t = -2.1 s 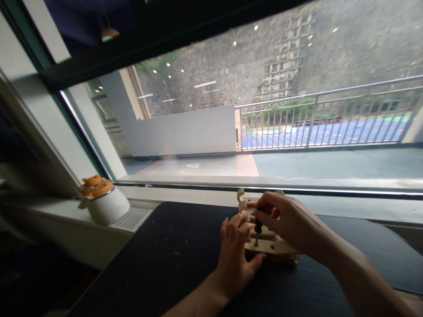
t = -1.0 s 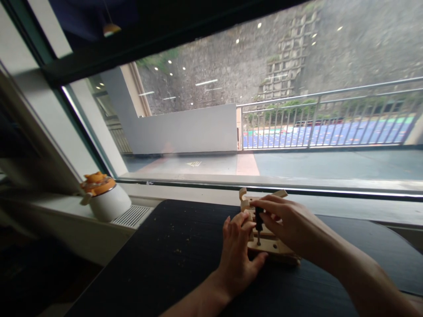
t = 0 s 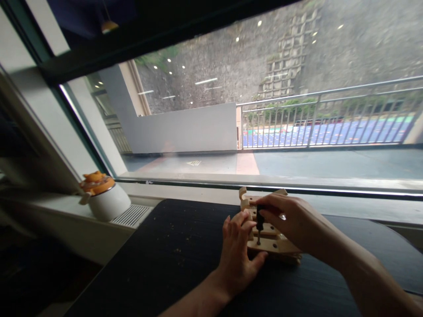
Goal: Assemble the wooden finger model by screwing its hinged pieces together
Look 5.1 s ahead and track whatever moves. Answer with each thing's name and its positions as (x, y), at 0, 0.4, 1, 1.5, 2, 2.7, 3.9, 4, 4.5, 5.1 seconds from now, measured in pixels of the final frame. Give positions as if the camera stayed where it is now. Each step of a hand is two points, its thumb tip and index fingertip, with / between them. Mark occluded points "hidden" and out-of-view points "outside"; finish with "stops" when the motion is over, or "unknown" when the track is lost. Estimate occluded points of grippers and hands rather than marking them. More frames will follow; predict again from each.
right hand: (263, 209)/(254, 208) (259, 211)/(252, 207) (257, 210)/(261, 214) (265, 214)/(250, 209) (263, 212)/(263, 215) (257, 210)/(255, 211) (259, 207)/(259, 210) (258, 210)/(252, 209) (258, 212)/(249, 210) (257, 217)/(249, 220)

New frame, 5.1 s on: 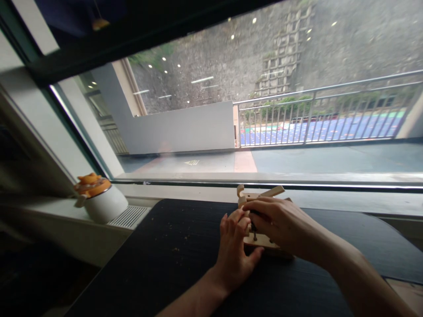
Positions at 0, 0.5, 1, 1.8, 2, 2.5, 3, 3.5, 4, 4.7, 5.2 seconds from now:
wooden finger model: (261, 231) (263, 227) (260, 214) (257, 211) (256, 211) (255, 210) (254, 210) (254, 211) (259, 217) stops
black-handled screwdriver: (253, 225) (258, 221) (257, 223) (255, 227) (254, 228) (255, 224) (252, 232) (253, 229) (260, 227) (269, 224) (256, 228)
left hand: (257, 246)/(251, 219) (255, 245)/(253, 222) (254, 243)/(243, 217) (250, 245)/(247, 227) stops
right hand: (252, 213)/(244, 217) (255, 204)/(255, 210) (266, 235)/(259, 235) (264, 225)/(258, 228) (257, 226)/(254, 229) (260, 223)/(259, 224) (255, 227)/(253, 228) (260, 223)/(256, 227) unknown

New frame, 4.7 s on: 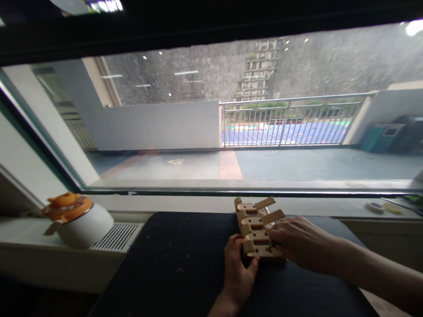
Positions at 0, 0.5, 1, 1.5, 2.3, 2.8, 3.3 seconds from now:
black-handled screwdriver: (274, 243) (262, 246) (259, 246) (296, 244) (299, 238) (306, 241) (298, 241)
right hand: (280, 241)/(278, 249) (271, 243)/(266, 250) (262, 242)/(261, 246) (298, 246)/(298, 245) (291, 241)/(290, 249) (295, 237)/(288, 244) (288, 239)/(289, 249)

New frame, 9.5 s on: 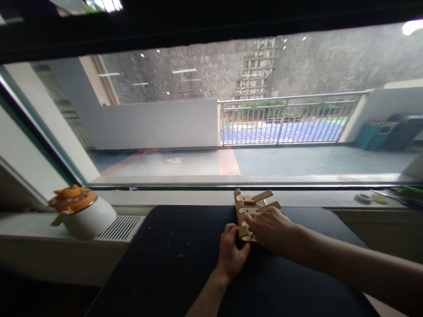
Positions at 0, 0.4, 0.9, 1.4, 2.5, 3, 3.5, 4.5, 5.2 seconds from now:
right hand: (256, 227)/(253, 224) (255, 227)/(254, 231) (258, 223)/(255, 221) (256, 225)/(258, 231) (256, 231)/(257, 228) (253, 232)/(253, 236) (254, 225)/(254, 225) (249, 215)/(255, 220) (254, 221)/(259, 224)

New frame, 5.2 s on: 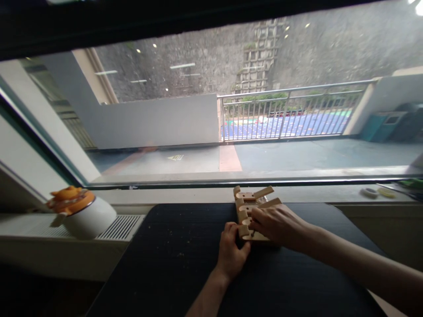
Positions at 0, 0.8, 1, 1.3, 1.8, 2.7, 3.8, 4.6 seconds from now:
right hand: (254, 220)/(259, 222) (249, 218)/(254, 223) (249, 211)/(254, 216) (261, 223)/(259, 228) (255, 215)/(259, 220) (258, 219)/(258, 223) (259, 227)/(254, 228) (267, 229)/(260, 225)

